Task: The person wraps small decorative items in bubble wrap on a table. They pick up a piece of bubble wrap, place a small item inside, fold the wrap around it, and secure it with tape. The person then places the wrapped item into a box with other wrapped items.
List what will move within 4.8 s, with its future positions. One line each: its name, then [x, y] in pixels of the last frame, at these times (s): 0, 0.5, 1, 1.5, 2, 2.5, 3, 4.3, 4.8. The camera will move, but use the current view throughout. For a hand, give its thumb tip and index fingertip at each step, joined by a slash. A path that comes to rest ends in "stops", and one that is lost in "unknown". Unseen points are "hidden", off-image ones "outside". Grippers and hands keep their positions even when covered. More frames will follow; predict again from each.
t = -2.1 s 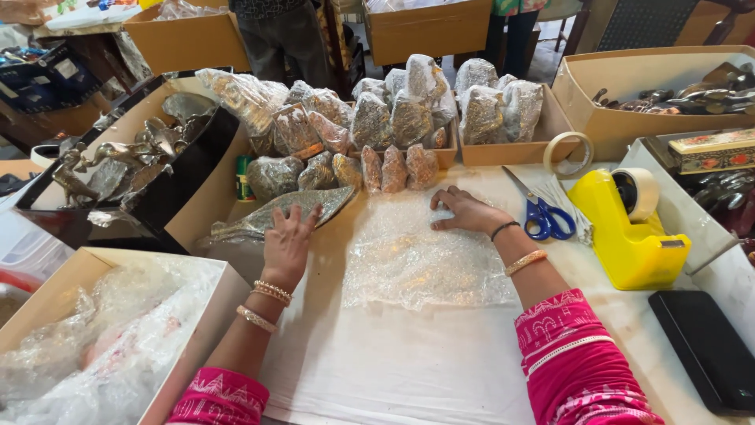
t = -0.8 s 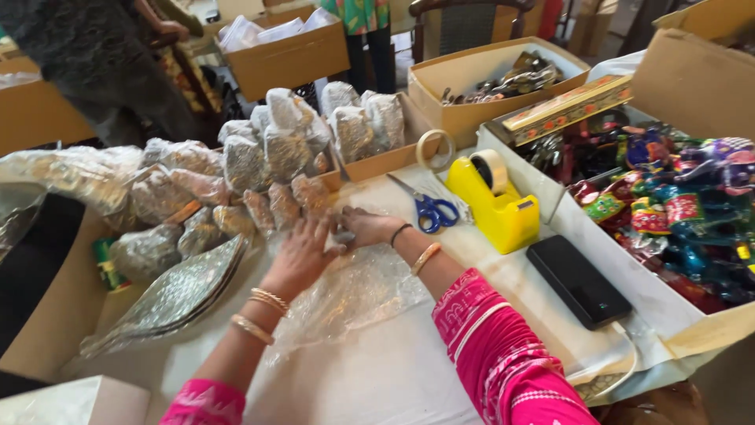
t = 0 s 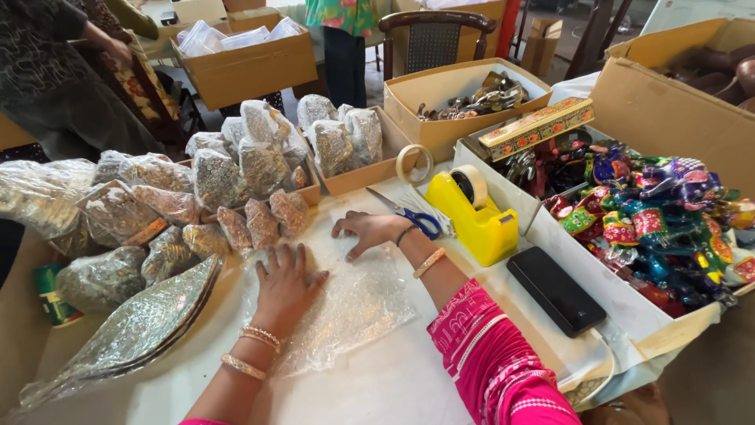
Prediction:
left hand: [324, 275]/[300, 245] [344, 283]/[333, 248] [347, 282]/[334, 247] stops
right hand: [352, 264]/[337, 236] [417, 86]/[425, 86] [438, 113]/[445, 111] [437, 114]/[443, 108] [438, 113]/[450, 107] [440, 112]/[455, 109] [447, 112]/[449, 103] [446, 112]/[467, 99] [455, 103]/[456, 93]

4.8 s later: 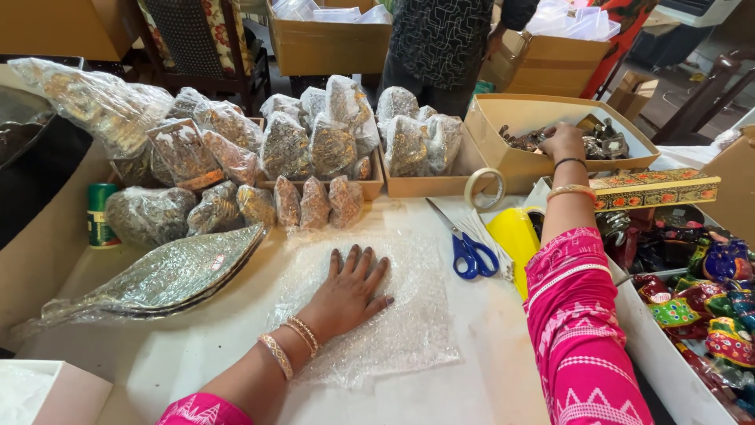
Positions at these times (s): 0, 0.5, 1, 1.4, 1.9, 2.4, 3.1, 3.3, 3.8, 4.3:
copper figurine with orange label: hidden [529, 142] [533, 138] [542, 122] [517, 126] [478, 183] [393, 227] [374, 254] [374, 256] [376, 262]
left hand: [389, 299]/[383, 258] [389, 301]/[382, 260] [389, 299]/[383, 258] [389, 299]/[383, 258] [391, 298]/[383, 258] [392, 296]/[386, 257] [382, 268]/[385, 225] [363, 251]/[385, 245] [363, 248]/[384, 249] [366, 252]/[384, 260]
right hand: [542, 145]/[546, 134] [534, 152]/[539, 141] [547, 128]/[551, 122] [561, 114]/[563, 104] [542, 112]/[540, 101] [495, 168]/[487, 164] [415, 209]/[402, 197] [409, 212]/[391, 204] [562, 149]/[571, 131] [581, 128]/[572, 131]

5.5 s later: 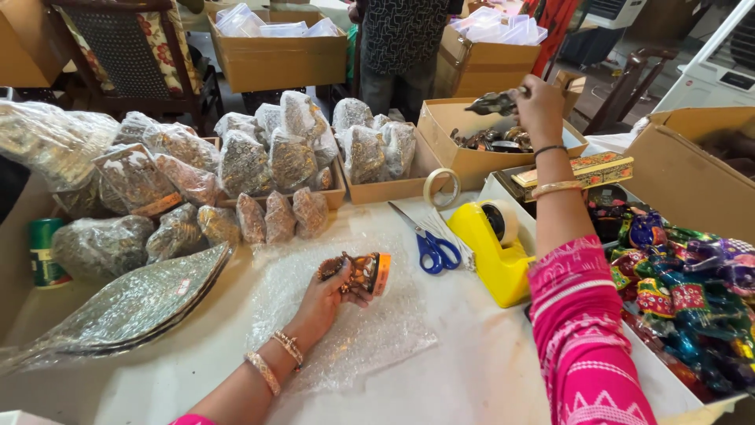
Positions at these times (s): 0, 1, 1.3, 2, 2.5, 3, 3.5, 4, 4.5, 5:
copper figurine with orange label: [356, 273] [296, 241] [320, 254] [465, 116] [459, 138] hidden hidden hidden hidden hidden
dark metal figurine: [495, 104] [328, 295] [335, 299] [349, 282] [352, 282] [350, 286] [345, 289] [335, 303] [340, 294] [337, 283]
small white cloth: hidden hidden hidden hidden hidden hidden hidden [317, 280] [326, 258] [313, 319]
left hand: [349, 261]/[366, 270] [279, 233]/[301, 231] [323, 250]/[332, 256] [362, 304]/[355, 266] [360, 304]/[356, 266] [354, 288]/[352, 259] [342, 287]/[332, 248] [337, 313]/[322, 249] [337, 309]/[331, 264] [320, 278]/[336, 265]
right hand: [515, 87]/[521, 94] [367, 274]/[364, 271] [343, 258]/[331, 238] [473, 123]/[477, 117] [479, 130]/[476, 132] [457, 151]/[448, 151] [431, 220]/[438, 224] [328, 284]/[319, 270] [337, 261]/[341, 258] [324, 328]/[335, 321]

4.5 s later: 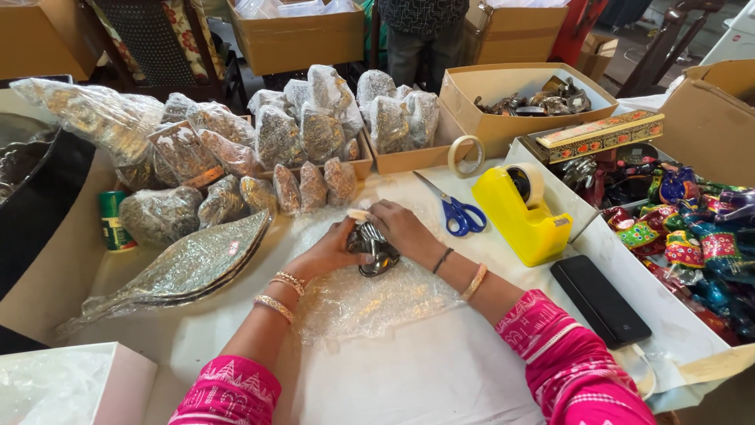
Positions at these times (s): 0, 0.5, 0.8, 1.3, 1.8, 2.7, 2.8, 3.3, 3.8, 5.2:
dark metal figurine: [374, 248] [370, 237] [369, 238] [378, 247] [386, 248] [385, 256] [383, 257] [380, 257] [376, 270] [378, 267]
small white cloth: [359, 216] [351, 268] [356, 280] [404, 248] hidden hidden hidden hidden hidden hidden
left hand: [371, 263]/[363, 222] [355, 234]/[368, 222] [362, 237]/[367, 222] [380, 256]/[370, 213] [398, 268]/[376, 215] [369, 288]/[393, 227] [362, 290]/[393, 229] [362, 291]/[382, 228] [364, 267]/[369, 211] [381, 259]/[392, 252]
right hand: [370, 217]/[373, 216] [362, 276]/[372, 270] [357, 281]/[372, 275] [404, 254]/[405, 248] [459, 183]/[461, 174] [416, 249]/[397, 221] [414, 241]/[401, 223] [408, 195]/[414, 195] [369, 254]/[367, 248] [445, 279]/[415, 253]

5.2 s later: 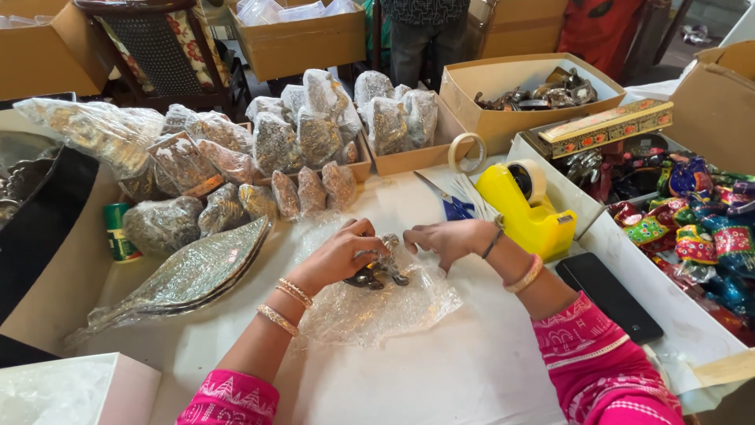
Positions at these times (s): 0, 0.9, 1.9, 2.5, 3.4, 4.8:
clear bubble wrap sheet: [372, 293] [358, 287] [350, 284] [349, 285] [357, 290] [366, 296]
left hand: [377, 261]/[388, 254] [371, 259]/[374, 246] [373, 274]/[372, 247] [380, 270]/[379, 237] [339, 234]/[359, 204] [371, 255]/[369, 248]
right hand: [445, 278]/[413, 254] [393, 264]/[390, 254] [375, 254]/[380, 242] [387, 269]/[381, 264] [383, 270]/[378, 254] [377, 274]/[375, 230]

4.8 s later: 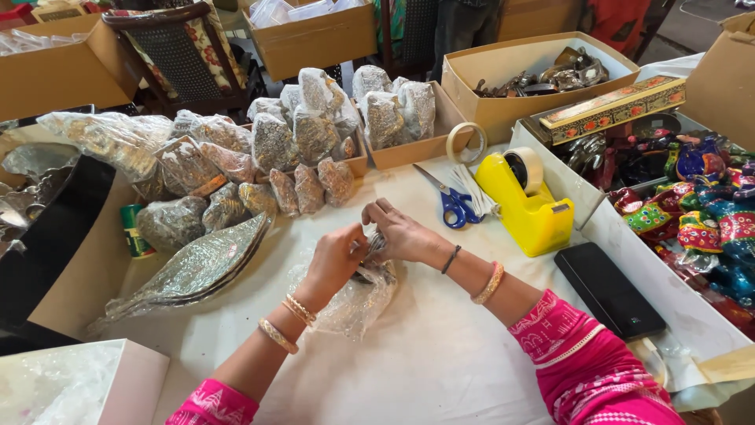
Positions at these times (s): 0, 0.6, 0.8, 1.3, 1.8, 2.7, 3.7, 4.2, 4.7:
clear bubble wrap sheet: [352, 287] [353, 288] [352, 288] [352, 285] [353, 289] [352, 265] [354, 252] stops
dark metal figurine: [369, 257] [375, 256] [374, 256] [377, 254] [371, 257] [375, 248] [380, 247] [371, 247] [366, 244]
left hand: [364, 247]/[362, 240] [366, 271]/[372, 261] [368, 277]/[373, 266] [387, 294]/[376, 269] [354, 263]/[361, 258] [378, 286]/[378, 253] [377, 260]/[371, 251] [365, 252]/[359, 240] [356, 277]/[349, 233]
right hand: [370, 266]/[367, 223] [383, 248]/[377, 230] [388, 235]/[371, 224] [375, 249]/[364, 240] [373, 264]/[370, 247] [391, 251]/[380, 232] [385, 250]/[377, 240] [374, 250]/[368, 230] [380, 253]/[371, 239]

